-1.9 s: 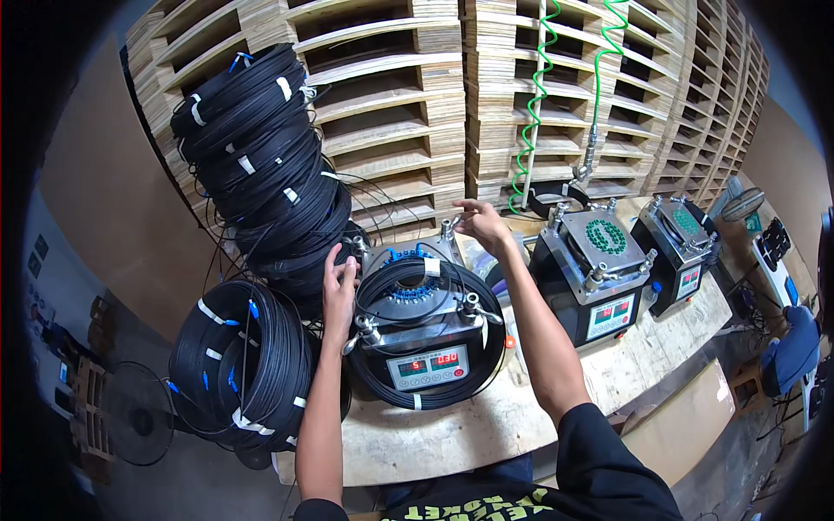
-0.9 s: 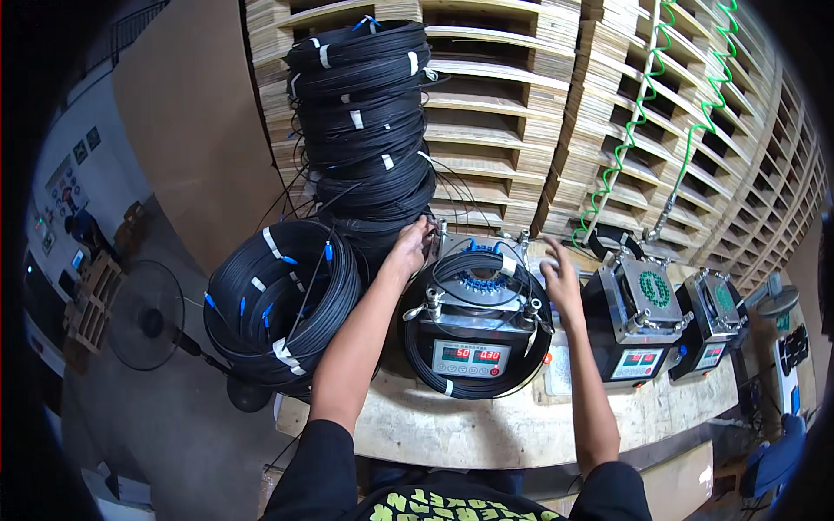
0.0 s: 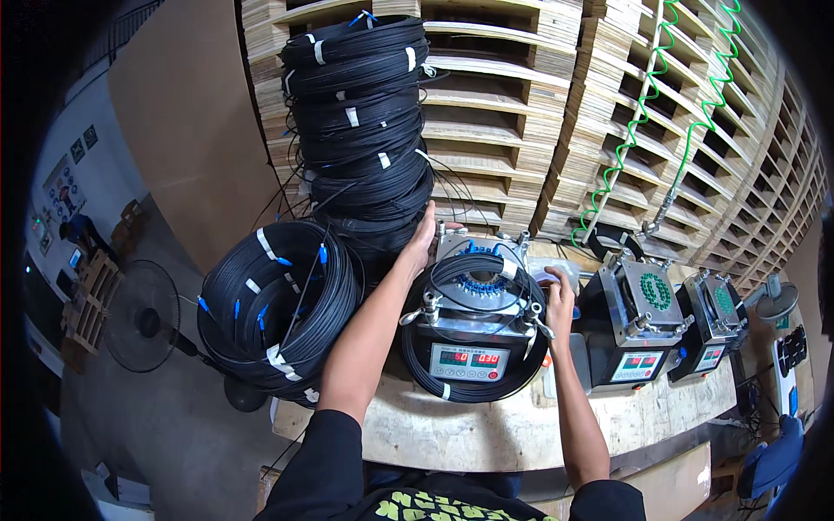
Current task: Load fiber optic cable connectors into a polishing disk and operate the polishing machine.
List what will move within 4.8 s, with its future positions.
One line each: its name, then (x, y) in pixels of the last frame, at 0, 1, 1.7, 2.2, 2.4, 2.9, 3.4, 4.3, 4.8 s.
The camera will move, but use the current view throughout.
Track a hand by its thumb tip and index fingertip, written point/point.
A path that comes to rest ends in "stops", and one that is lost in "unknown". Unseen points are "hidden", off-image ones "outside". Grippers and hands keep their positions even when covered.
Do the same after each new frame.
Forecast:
left hand: (436, 200)/(464, 227) (409, 320)/(411, 308) (423, 332)/(418, 308) (438, 299)/(424, 293) (444, 310)/(431, 296) (467, 306)/(422, 254) (459, 308)/(431, 250) (444, 345)/(437, 258) (453, 321)/(429, 247)
right hand: (557, 282)/(551, 269) (549, 258)/(547, 244) (555, 312)/(552, 299) (550, 318)/(547, 302) (548, 317)/(549, 302) (543, 323)/(546, 326) (525, 335)/(533, 337) (554, 323)/(543, 325) (494, 251)/(498, 247)

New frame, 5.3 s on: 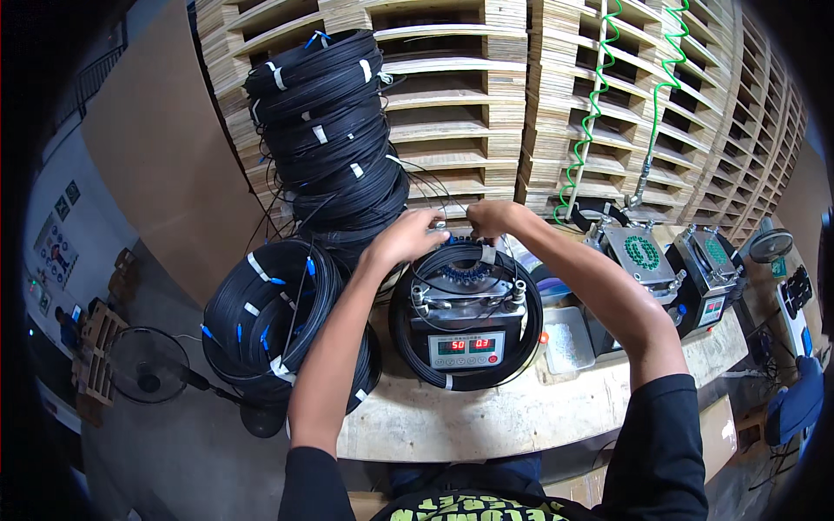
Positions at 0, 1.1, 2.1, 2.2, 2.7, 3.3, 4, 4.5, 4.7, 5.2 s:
black fiber cable coil with white tape: (467, 317) (467, 317) (468, 322) (468, 321) (468, 319) (468, 318) (471, 411) (464, 445) stops
left hand: (452, 231)/(446, 210) (443, 236)/(429, 236) (405, 310)/(404, 294) (402, 310)/(403, 294) (394, 300)/(393, 293) (400, 315)/(399, 296) (401, 411)/(398, 392) (413, 441)/(405, 424) (414, 437)/(406, 420) (424, 392)/(414, 368)
right hand: (480, 236)/(483, 232) (485, 190)/(493, 197) (519, 304)/(507, 311) (534, 300)/(518, 300) (541, 301)/(539, 286) (535, 312)/(539, 292) (546, 385)/(549, 362) (521, 428)/(519, 402) (521, 421)/(521, 398) (535, 382)/(531, 370)

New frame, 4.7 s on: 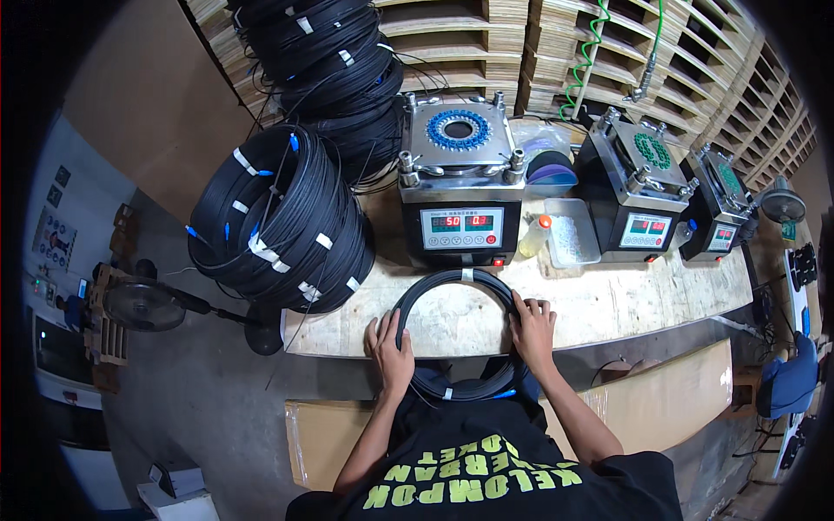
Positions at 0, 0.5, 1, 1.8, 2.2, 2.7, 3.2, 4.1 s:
square metal polishing plate with blue connector ring: (457, 130) (457, 130) (464, 131) (426, 92) (407, 90) (405, 94) (412, 94) (407, 88)
left hand: (409, 332)/(401, 312) (418, 277)/(408, 251) (441, 133)/(429, 126) (410, 121)/(406, 124) (393, 113)/(383, 125) (389, 123)/(383, 115) (388, 122)/(377, 107) (400, 126)/(379, 106)
right hand: (522, 317)/(522, 291) (537, 274)/(534, 261) (498, 122)/(507, 137) (435, 62)/(437, 78) (486, 95)/(485, 102) (496, 121)/(500, 124) stops

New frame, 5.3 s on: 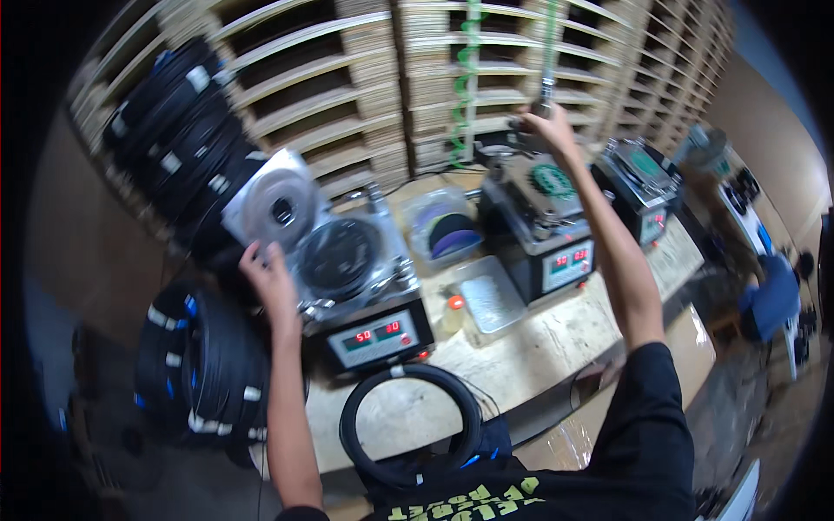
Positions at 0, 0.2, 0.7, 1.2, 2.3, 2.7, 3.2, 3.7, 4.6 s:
metal spray gun on green hose: (532, 126) (476, 164) (319, 275) (350, 262) (297, 272) (278, 222) (332, 218) (403, 241) (431, 257)
left hand: (275, 245)/(260, 243) (280, 241)/(265, 240) (276, 242)/(271, 233) (278, 246)/(268, 238) (288, 259)/(268, 243) (293, 258)/(279, 240) (289, 258)/(272, 240) (286, 255)/(261, 237) (335, 289)/(356, 248)
right hand: (524, 113)/(526, 111) (494, 143)/(483, 126) (344, 242)/(343, 227) (380, 212)/(380, 200) (322, 224)/(324, 211) (324, 165)/(330, 157) (363, 180)/(363, 170) (425, 196)/(420, 180) (436, 220)/(431, 204)

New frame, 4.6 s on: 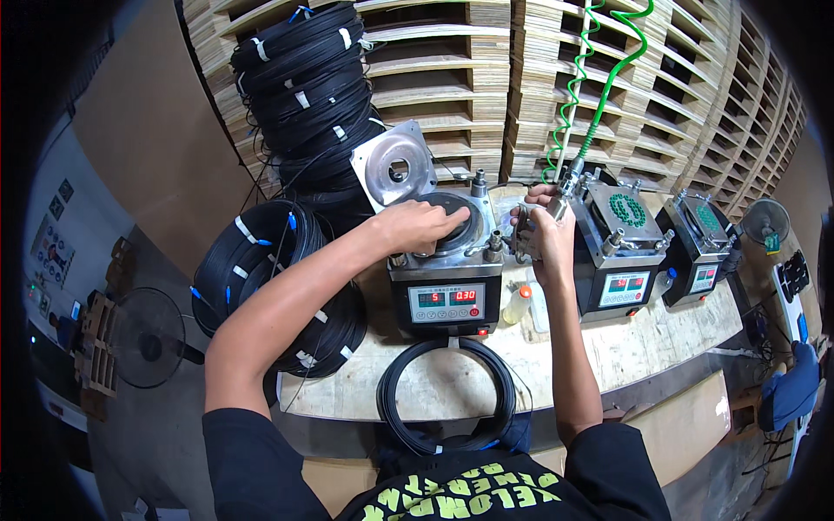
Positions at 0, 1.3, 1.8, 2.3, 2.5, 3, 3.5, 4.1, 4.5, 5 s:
metal spray gun on green hose: (540, 219) (486, 221) (523, 224) (520, 221) (514, 220) (564, 176) (616, 152) (609, 150) stops
dark round polishing film: (446, 215) (390, 179) (442, 220) (445, 221) (444, 220) stops
small clear bottle with orange cap: (517, 305) (517, 305) (517, 305) (517, 305) (517, 305) (517, 305) (517, 305) (517, 305) (516, 302) (507, 206)
left hand: (430, 245)/(458, 216) (404, 202)/(401, 170) (440, 244)/(450, 232) (447, 244)/(454, 220) (450, 240)/(457, 217) (446, 230)/(450, 209) (416, 199)/(409, 184) (395, 191)/(373, 177) (392, 197)/(366, 179) (395, 205)/(370, 181)
right hand: (536, 206)/(534, 193) (498, 205)/(504, 196) (528, 210)/(531, 199) (525, 204)/(526, 191) (519, 202)/(520, 189) (558, 158)/(551, 157) (613, 137)/(620, 134) (584, 244)/(576, 233) (518, 314)/(532, 288) (513, 227)/(512, 189)

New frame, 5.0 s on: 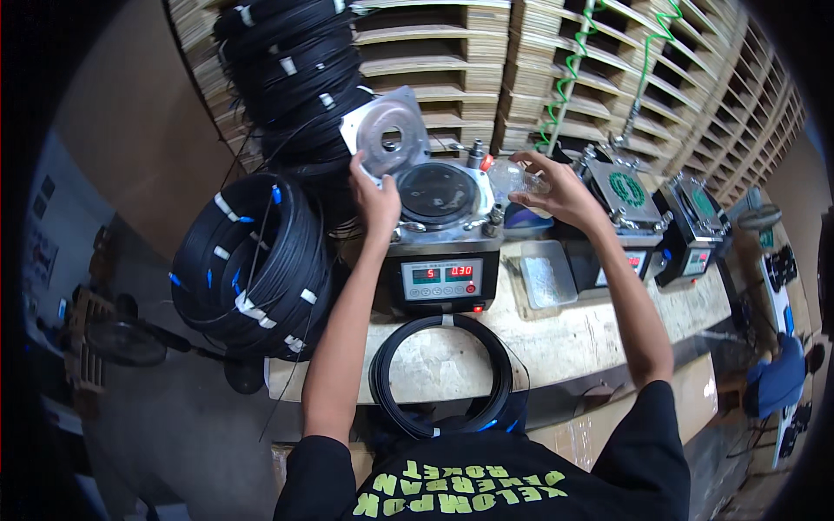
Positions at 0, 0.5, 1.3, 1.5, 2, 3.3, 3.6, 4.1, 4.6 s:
square metal polishing plate with blue connector ring: (388, 137) (389, 139) (392, 138) (385, 138) (389, 136) (398, 150) (431, 145) (437, 173) (437, 180)
small clear bottle with orange cap: (513, 178) (443, 188) (473, 178) (517, 189) (526, 271) (512, 277) stops
left hand: (389, 176)/(362, 150) (390, 184)/(365, 151) (391, 183)/(367, 151) (385, 185)/(359, 154) (385, 183)/(360, 153) (392, 179)/(388, 177) (411, 187)/(400, 137) (399, 182)/(392, 160) (400, 190)/(393, 170)
right hand: (516, 201)/(516, 161) (467, 193)/(438, 174) (488, 196)/(471, 161) (517, 202)/(525, 170) (514, 280)/(533, 243) (398, 107)/(420, 114) (474, 130)/(483, 110) (485, 179)/(487, 156) (483, 185)/(484, 169)

